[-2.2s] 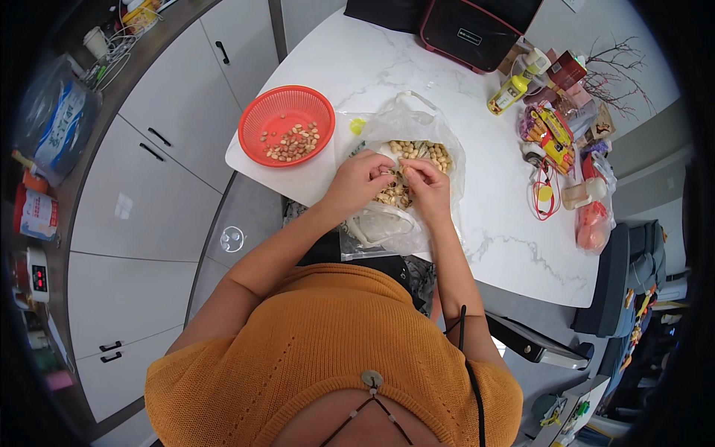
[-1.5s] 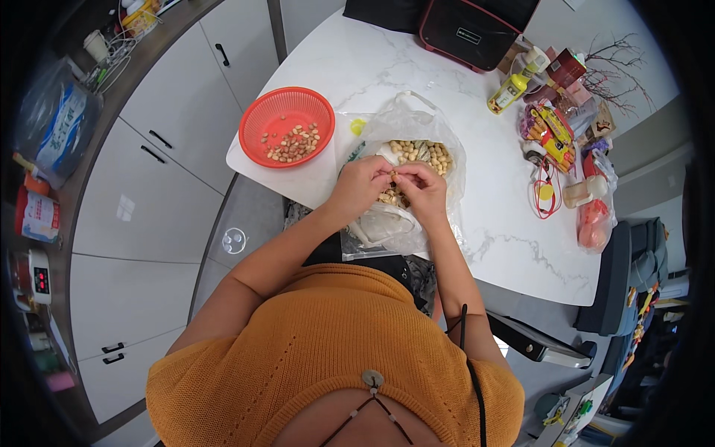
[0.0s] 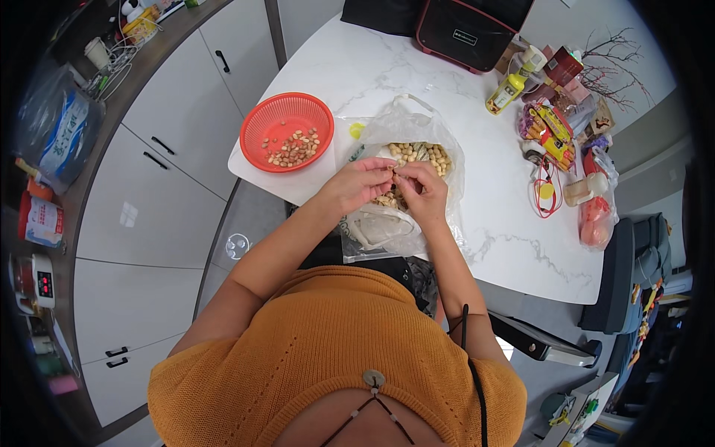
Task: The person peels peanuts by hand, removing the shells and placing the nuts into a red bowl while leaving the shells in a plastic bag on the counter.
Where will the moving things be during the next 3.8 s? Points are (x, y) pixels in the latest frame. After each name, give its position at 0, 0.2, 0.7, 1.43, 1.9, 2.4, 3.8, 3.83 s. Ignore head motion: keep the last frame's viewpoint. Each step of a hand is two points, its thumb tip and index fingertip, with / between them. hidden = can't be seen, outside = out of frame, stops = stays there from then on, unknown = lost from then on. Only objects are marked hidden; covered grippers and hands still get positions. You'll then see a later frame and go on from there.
left hand: (387, 171)/(394, 166) (384, 166)/(394, 165) (378, 165)/(390, 161) (305, 128)/(314, 115) (348, 148)/(356, 136) (368, 159)/(374, 149) (391, 172)/(389, 171) (391, 172)/(388, 171)
right hand: (398, 178)/(400, 171) (399, 179)/(399, 172) (396, 184)/(393, 176) (427, 163)/(426, 155) (408, 167)/(405, 161) (408, 172)/(407, 165) (395, 174)/(393, 175) (395, 174)/(393, 175)

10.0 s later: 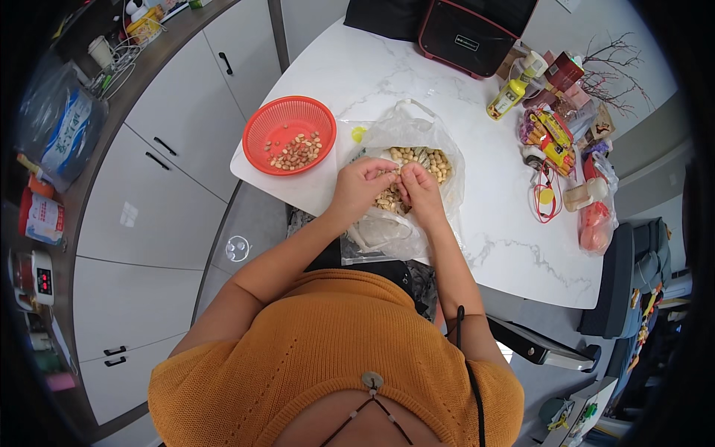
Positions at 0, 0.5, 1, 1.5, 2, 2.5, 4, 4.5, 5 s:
peanut: (398, 170) (397, 172) (395, 176) (395, 171) (373, 166) (372, 166) hidden hidden hidden
left hand: (392, 177)/(392, 168) (391, 180)/(387, 178) (391, 182)/(391, 181) (381, 173)/(385, 171) (369, 165)/(378, 160) (368, 165)/(375, 158) (300, 122)/(309, 116) (363, 156)/(367, 144) (386, 176)/(393, 163)
right hand: (404, 167)/(400, 180) (402, 171)/(394, 185) (399, 173)/(395, 186) (401, 171)/(394, 182) (391, 185)/(392, 183) (394, 182)/(396, 176) (403, 160)/(400, 155) (396, 165)/(397, 159) (399, 172)/(393, 176)

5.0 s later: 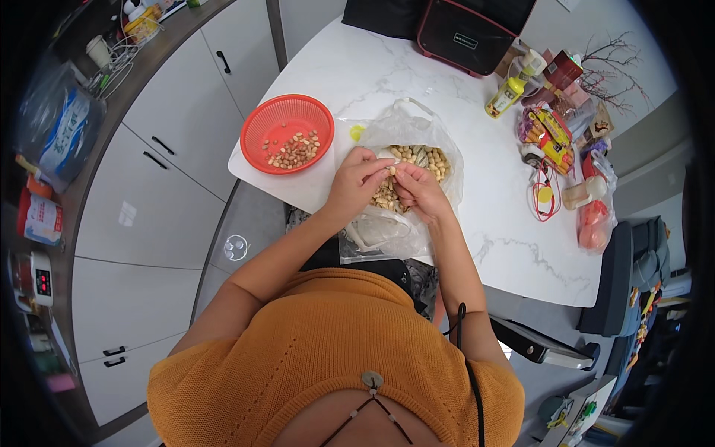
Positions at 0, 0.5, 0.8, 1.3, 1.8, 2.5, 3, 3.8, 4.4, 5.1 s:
left hand: (384, 174)/(391, 161) (387, 179)/(385, 174) (383, 180)/(379, 180) (376, 177)/(372, 180) (378, 169)/(375, 165) (371, 166)/(376, 161) (369, 163)/(372, 160) (372, 163)/(377, 157) (380, 170)/(384, 169) (383, 178)/(385, 175)

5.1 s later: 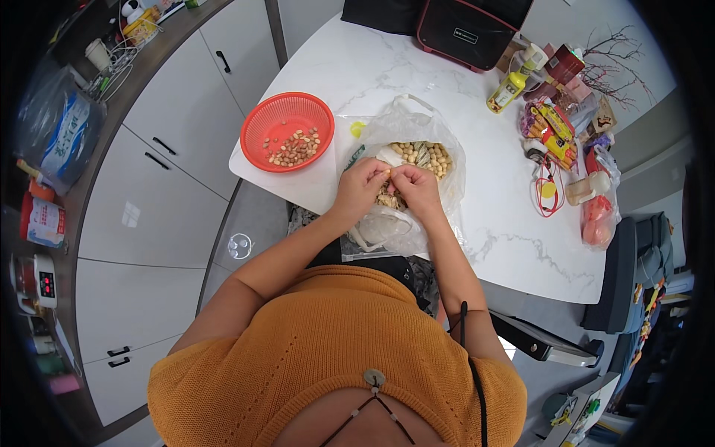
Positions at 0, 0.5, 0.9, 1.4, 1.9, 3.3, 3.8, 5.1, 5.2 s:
right hand: (392, 173)/(386, 177) (392, 175)/(387, 177) (393, 173)/(385, 175) (391, 171)/(383, 174) (392, 173)/(388, 173) (393, 168)/(386, 175) (390, 170)/(383, 176) (393, 168)/(391, 162) (392, 170)/(391, 165)

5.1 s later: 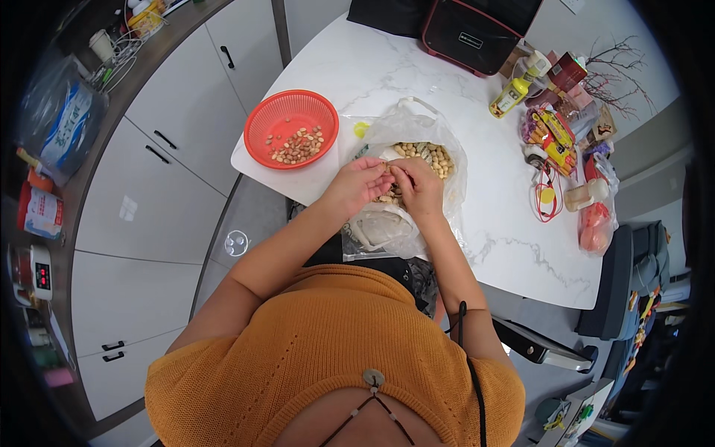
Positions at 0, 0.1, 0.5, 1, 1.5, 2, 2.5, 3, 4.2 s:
left hand: (382, 167)/(384, 163) (381, 166)/(384, 162) (380, 166)/(384, 162) (357, 155)/(368, 145) (324, 135)/(329, 126) (370, 163)/(377, 155) (374, 164)/(379, 158) (373, 166)/(379, 159) (396, 173)/(396, 169)
right hand: (396, 169)/(395, 163) (395, 171)/(395, 165) (415, 160)/(414, 160) (403, 152)/(404, 146) (404, 170)/(408, 159) (403, 174)/(402, 169) (406, 171)/(404, 162) (407, 170)/(404, 168) (403, 173)/(399, 179)

